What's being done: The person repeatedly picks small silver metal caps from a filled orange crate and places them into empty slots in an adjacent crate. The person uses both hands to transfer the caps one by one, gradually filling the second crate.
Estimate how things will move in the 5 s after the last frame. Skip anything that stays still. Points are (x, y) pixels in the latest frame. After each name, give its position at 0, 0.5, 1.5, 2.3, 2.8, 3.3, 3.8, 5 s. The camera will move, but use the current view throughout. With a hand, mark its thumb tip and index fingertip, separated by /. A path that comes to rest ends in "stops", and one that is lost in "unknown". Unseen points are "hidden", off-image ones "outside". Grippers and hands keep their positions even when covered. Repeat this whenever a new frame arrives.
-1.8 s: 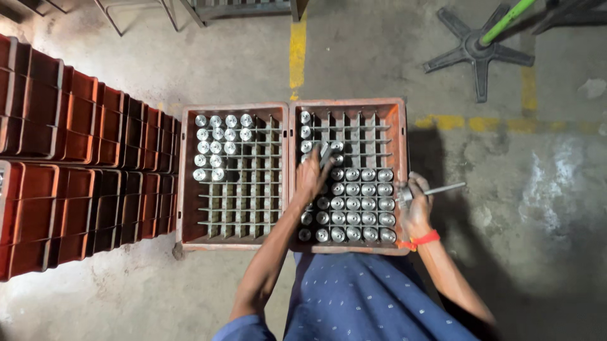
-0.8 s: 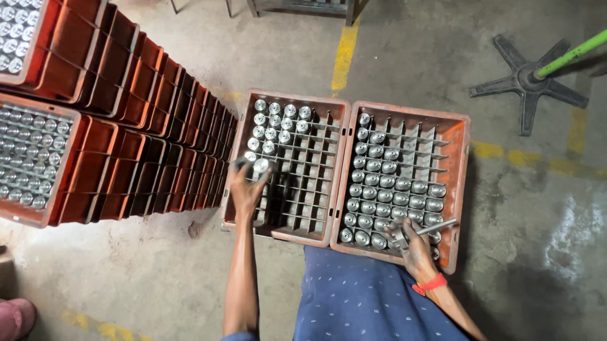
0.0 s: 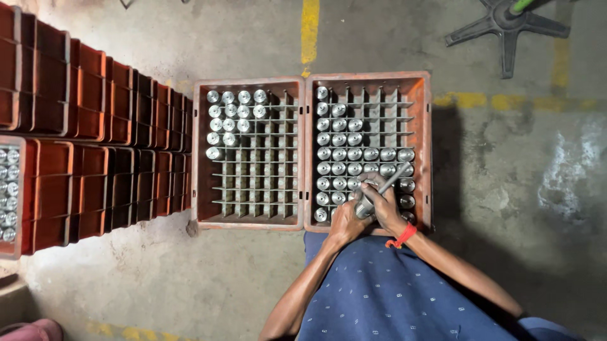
metal gauge tool with long rod handle: (386, 185) (434, 178) (412, 193) (388, 187) (436, 175) (430, 198) (417, 195) (413, 184)
silver metal cap: (363, 209) (332, 105) (340, 94) stops
silver metal cap: (212, 152) (212, 152) (217, 158) (364, 211) (351, 120) (356, 110) stops
silver metal cap: (229, 139) (229, 139) (229, 139) (229, 139) (229, 139) (229, 139) (236, 138) (373, 205)
left hand: (373, 219)/(363, 204) (339, 111)/(326, 90) (241, 153)/(222, 147) (372, 220)/(366, 208) (347, 133)/(341, 109) (297, 136)/(292, 124) (243, 133)/(235, 121) (377, 212)/(368, 195)
right hand: (364, 184)/(361, 178) (415, 166)/(415, 161) (398, 187)/(390, 191) (363, 186)/(360, 182) (414, 164)/(414, 160) (409, 189)/(408, 183) (397, 188)/(396, 183) (394, 178)/(393, 171)

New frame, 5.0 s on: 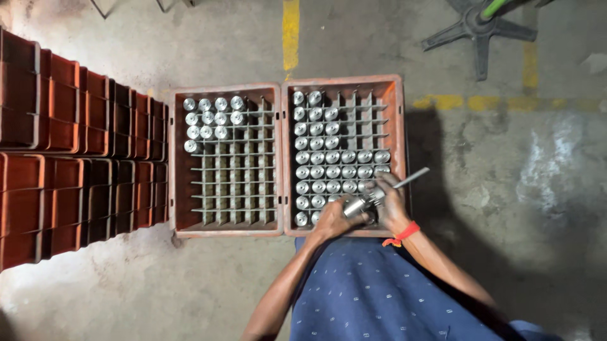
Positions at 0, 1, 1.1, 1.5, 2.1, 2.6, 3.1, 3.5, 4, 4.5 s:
metal gauge tool with long rod handle: (396, 186) (416, 185) (405, 185) (396, 197) (374, 193) (435, 181) (435, 205) (419, 210) (383, 177) (402, 184)
silver metal cap: (354, 207) (349, 143) stops
silver metal cap: (191, 146) (200, 145) (202, 146) (208, 174) (346, 215) (362, 145) stops
silver metal cap: (221, 133) (221, 133) (221, 133) (221, 133) (221, 133) (221, 133) (221, 133) (224, 141) (336, 211) (366, 216)
left hand: (363, 215)/(353, 197) (225, 146)/(206, 133) (226, 139)/(211, 128) (257, 164)/(248, 163) (361, 227)/(353, 214) (358, 157)/(367, 136) (253, 132)/(238, 123) (254, 140)/(235, 130) (350, 212)/(343, 202) (376, 224)/(359, 207)
right hand: (378, 180)/(377, 174) (393, 180)/(391, 175) (384, 181)/(382, 175) (376, 195)/(373, 189) (350, 192)/(348, 188) (415, 171)/(414, 166) (414, 194)/(412, 189) (399, 199)/(396, 194) (360, 179)/(358, 174) (381, 182)/(380, 176)

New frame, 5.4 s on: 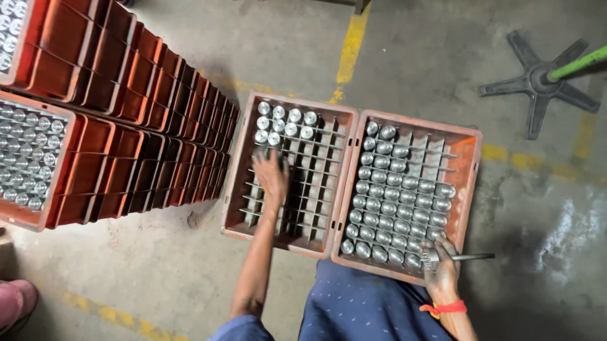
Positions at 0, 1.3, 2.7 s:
metal gauge tool with long rod handle: (456, 258) (404, 200) (459, 234)
silver metal cap: (274, 139) (372, 217) (408, 158)
left hand: (289, 158)/(280, 147) (376, 224)/(372, 206) (343, 191)/(328, 176)
right hand: (437, 244)/(437, 239) (382, 191)/(382, 186) (442, 218)/(443, 211)

